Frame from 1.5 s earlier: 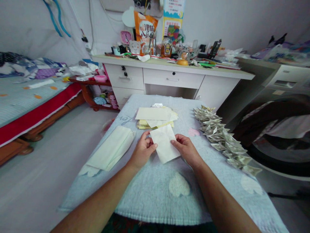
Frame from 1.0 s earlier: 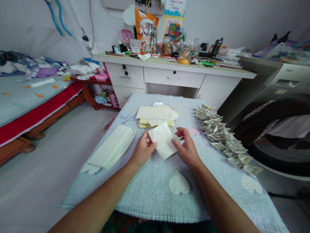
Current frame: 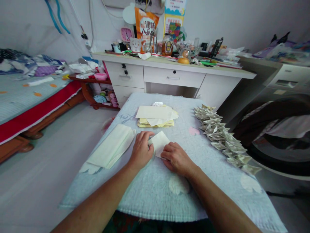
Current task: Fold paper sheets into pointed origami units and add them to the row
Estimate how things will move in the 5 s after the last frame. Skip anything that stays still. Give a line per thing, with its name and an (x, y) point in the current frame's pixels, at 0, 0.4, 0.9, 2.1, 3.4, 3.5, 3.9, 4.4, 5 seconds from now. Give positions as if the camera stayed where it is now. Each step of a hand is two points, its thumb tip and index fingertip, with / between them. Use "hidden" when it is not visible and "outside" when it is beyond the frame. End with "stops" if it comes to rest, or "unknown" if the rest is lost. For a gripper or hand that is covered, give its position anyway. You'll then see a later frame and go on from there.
cream paper sheet: (159, 144) (161, 145) (161, 145) (162, 145) (162, 146) (163, 145) (163, 144) (167, 143) (163, 147)
left hand: (150, 145)/(155, 136) (154, 156)/(158, 151) (156, 152)/(157, 154) (158, 153)/(157, 151) (157, 152)/(157, 137) (157, 152)/(157, 135) (158, 153)/(158, 129) (160, 148)/(156, 131) (158, 143)/(157, 138)
right hand: (164, 160)/(164, 162) (166, 158)/(167, 158) (166, 150)/(169, 154) (167, 149)/(170, 152) (177, 153)/(176, 134) (171, 152)/(172, 134) (168, 149)/(170, 130) (168, 146)/(166, 142) (174, 139)/(171, 139)

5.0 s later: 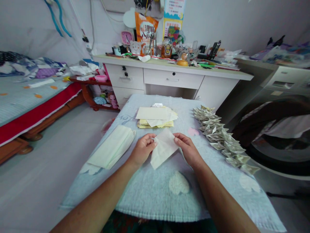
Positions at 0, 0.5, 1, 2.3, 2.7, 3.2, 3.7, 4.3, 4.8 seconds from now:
cream paper sheet: (163, 147) (163, 155) (161, 157) stops
left hand: (158, 143)/(157, 139) (158, 149)/(160, 140) (157, 149)/(159, 144) (158, 149)/(162, 144) stops
right hand: (174, 139)/(171, 140) (167, 147)/(167, 146) (167, 151)/(163, 149) (165, 154)/(161, 155) (164, 155)/(161, 156) (164, 155)/(161, 156) (164, 155)/(161, 156) (164, 156)/(161, 156) (166, 159)/(161, 155)

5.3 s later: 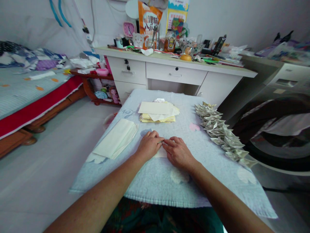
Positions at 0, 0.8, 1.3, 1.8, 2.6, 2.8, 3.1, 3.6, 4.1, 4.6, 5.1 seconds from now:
left hand: (161, 143)/(165, 141) (161, 144)/(164, 142) (160, 143)/(162, 138) (159, 146)/(162, 147) (160, 155)/(161, 151) (158, 158)/(160, 151) (156, 151)/(158, 152) (157, 149)/(156, 152) (157, 148)/(154, 148) (153, 147)/(155, 149) (146, 148)/(151, 150)
right hand: (168, 152)/(163, 148) (180, 162)/(178, 161) (167, 147)/(170, 145) (164, 157)/(166, 149) (165, 155)/(165, 150) (166, 151)/(165, 152) (167, 151)/(165, 152) (167, 148)/(167, 149) (167, 147)/(171, 148) (170, 146)/(173, 148) (173, 148)/(169, 149)

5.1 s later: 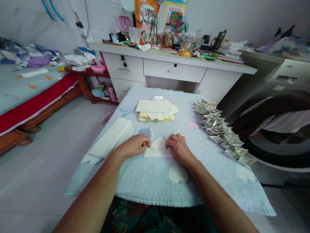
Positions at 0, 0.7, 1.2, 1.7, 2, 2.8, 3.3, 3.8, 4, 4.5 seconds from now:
cream paper sheet: (159, 149) (159, 149) (161, 149) (165, 139) (169, 134) (170, 139) (164, 140) (161, 141) (163, 139) (161, 134)
left hand: (143, 148)/(148, 150) (152, 149)/(149, 145) (151, 148)/(153, 144) (159, 142)/(156, 143) (164, 140)/(161, 139) (162, 143)/(163, 129) (152, 142)/(159, 144) (147, 143)/(155, 142) (151, 143)/(159, 141) (151, 135)/(156, 134)
right hand: (171, 146)/(167, 148) (167, 148)/(173, 139) (170, 147)/(170, 139) unknown

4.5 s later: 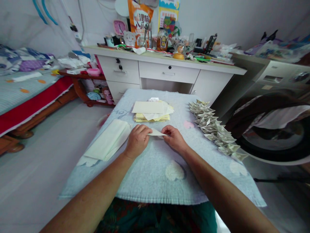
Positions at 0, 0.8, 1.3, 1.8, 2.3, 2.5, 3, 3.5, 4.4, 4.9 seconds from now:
cream paper sheet: (156, 133) (159, 140) (159, 140) (158, 138) (157, 138) (157, 138) (157, 137) (156, 138) (158, 137) (160, 137)
left hand: (147, 135)/(152, 134) (149, 146)/(154, 145) (152, 146)/(153, 147) (152, 144)/(152, 146) (151, 139)/(150, 143) (150, 139)/(150, 144) (151, 139)/(148, 142) (148, 140)/(145, 142) (149, 141)/(156, 137) (153, 145)/(159, 143)
right hand: (166, 138)/(162, 134) (170, 143)/(165, 142) (169, 144)/(166, 142) (167, 143)/(168, 143) (166, 140)/(167, 141) (166, 140)/(167, 140) (166, 137)/(167, 139) (166, 137)/(169, 139) (166, 137)/(169, 139) (171, 134)/(171, 133)

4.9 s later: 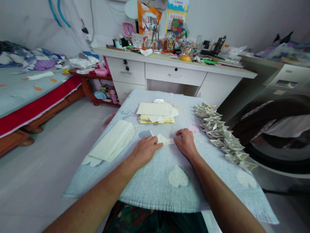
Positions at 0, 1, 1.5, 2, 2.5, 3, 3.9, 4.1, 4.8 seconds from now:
left hand: (157, 148)/(163, 147) (155, 144)/(156, 145) (151, 144)/(152, 144) (150, 145)/(152, 144) (147, 145)/(151, 145) (147, 145)/(152, 144) (158, 145)/(161, 143) (157, 139)/(160, 139) (162, 142)/(162, 143)
right hand: (176, 138)/(176, 136) (162, 153)/(160, 147) (155, 165)/(154, 146) (163, 160)/(161, 146) (176, 157)/(174, 145) (170, 146)/(166, 145) (167, 143)/(164, 142) (168, 143)/(167, 135) (172, 139)/(172, 141)

